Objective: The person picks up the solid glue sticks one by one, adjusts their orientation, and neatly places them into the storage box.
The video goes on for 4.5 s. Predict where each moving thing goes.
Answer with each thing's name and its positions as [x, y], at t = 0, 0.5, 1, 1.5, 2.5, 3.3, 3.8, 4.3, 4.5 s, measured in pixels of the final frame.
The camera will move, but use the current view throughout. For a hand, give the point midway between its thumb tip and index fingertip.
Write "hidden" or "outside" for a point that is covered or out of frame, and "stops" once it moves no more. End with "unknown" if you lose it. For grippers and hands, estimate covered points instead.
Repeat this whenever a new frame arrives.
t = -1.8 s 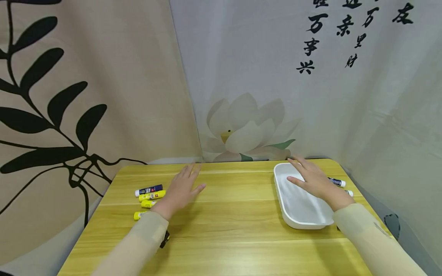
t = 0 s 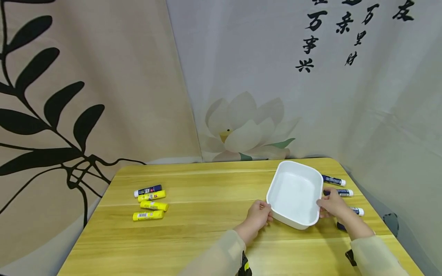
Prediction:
white plastic storage box: [295, 195] [294, 194] [289, 192] [269, 183] [230, 182] [234, 185] stops
left hand: [267, 206] [277, 217] [270, 209] [232, 186] [194, 181] [197, 182] [195, 181] [171, 196] [155, 204]
right hand: [317, 193] [305, 169] [299, 164] [293, 170] [258, 176] stops

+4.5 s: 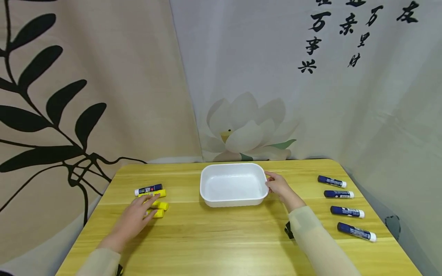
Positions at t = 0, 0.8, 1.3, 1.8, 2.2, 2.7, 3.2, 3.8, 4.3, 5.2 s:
yellow glue stick: [153, 214] [155, 213] [160, 201] [194, 181] [210, 178] [235, 182] [250, 189] [258, 189] stops
left hand: [156, 203] [151, 212] [157, 195] [187, 176] [207, 172] [230, 175] [246, 183] [250, 186] [225, 182] [158, 204]

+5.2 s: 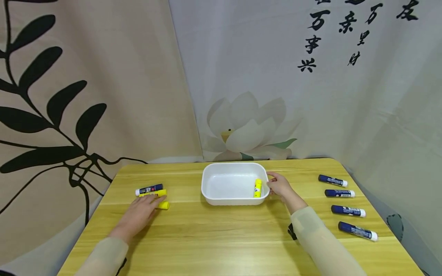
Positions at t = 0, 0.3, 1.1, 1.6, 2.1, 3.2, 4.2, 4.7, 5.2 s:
yellow glue stick: [157, 205] [158, 206] [162, 199] [182, 191] [217, 182] [249, 188] stops
left hand: [158, 204] [157, 203] [161, 193] [178, 183] [212, 174] [246, 185] [235, 178] [201, 185] [162, 197]

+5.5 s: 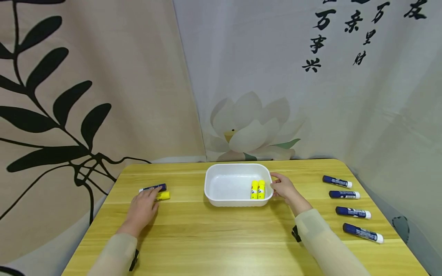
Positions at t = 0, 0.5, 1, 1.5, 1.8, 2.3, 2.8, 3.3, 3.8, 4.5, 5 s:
yellow glue stick: [160, 196] [160, 200] [166, 195] [168, 194] [169, 193] [186, 183] [212, 178] [232, 181] [242, 186] [248, 190] [249, 190]
left hand: [156, 195] [157, 195] [163, 193] [164, 188] [163, 186] [180, 176] [206, 171] [228, 175] [239, 180] [243, 185] [241, 187]

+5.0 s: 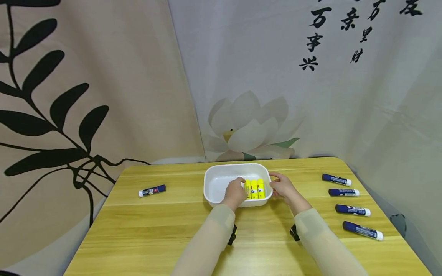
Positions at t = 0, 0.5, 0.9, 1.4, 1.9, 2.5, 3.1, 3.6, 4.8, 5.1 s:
navy glue stick with white base: [152, 190] [152, 190] [152, 190] [152, 190] [152, 190] [158, 189] [158, 191] [165, 189] [193, 181] [203, 178]
left hand: [240, 187] [238, 182] [216, 176] [179, 188] [155, 189] [156, 187] [154, 187] [163, 183] [188, 173] [198, 171]

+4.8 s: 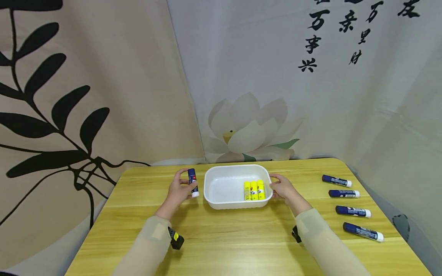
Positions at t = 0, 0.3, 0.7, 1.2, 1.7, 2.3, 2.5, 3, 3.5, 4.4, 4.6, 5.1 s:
navy glue stick with white base: [193, 182] [203, 179] [217, 181] [228, 184] [235, 187] [242, 190] stops
left hand: [188, 175] [198, 172] [212, 173] [225, 177] [232, 181] [237, 185] [235, 186] [217, 175] [196, 179] [202, 184] stops
right hand: [265, 179] [265, 180] [265, 180] [265, 180] [265, 180] [265, 179] [265, 179] [265, 180] [265, 180] [287, 188] [312, 203] [346, 231]

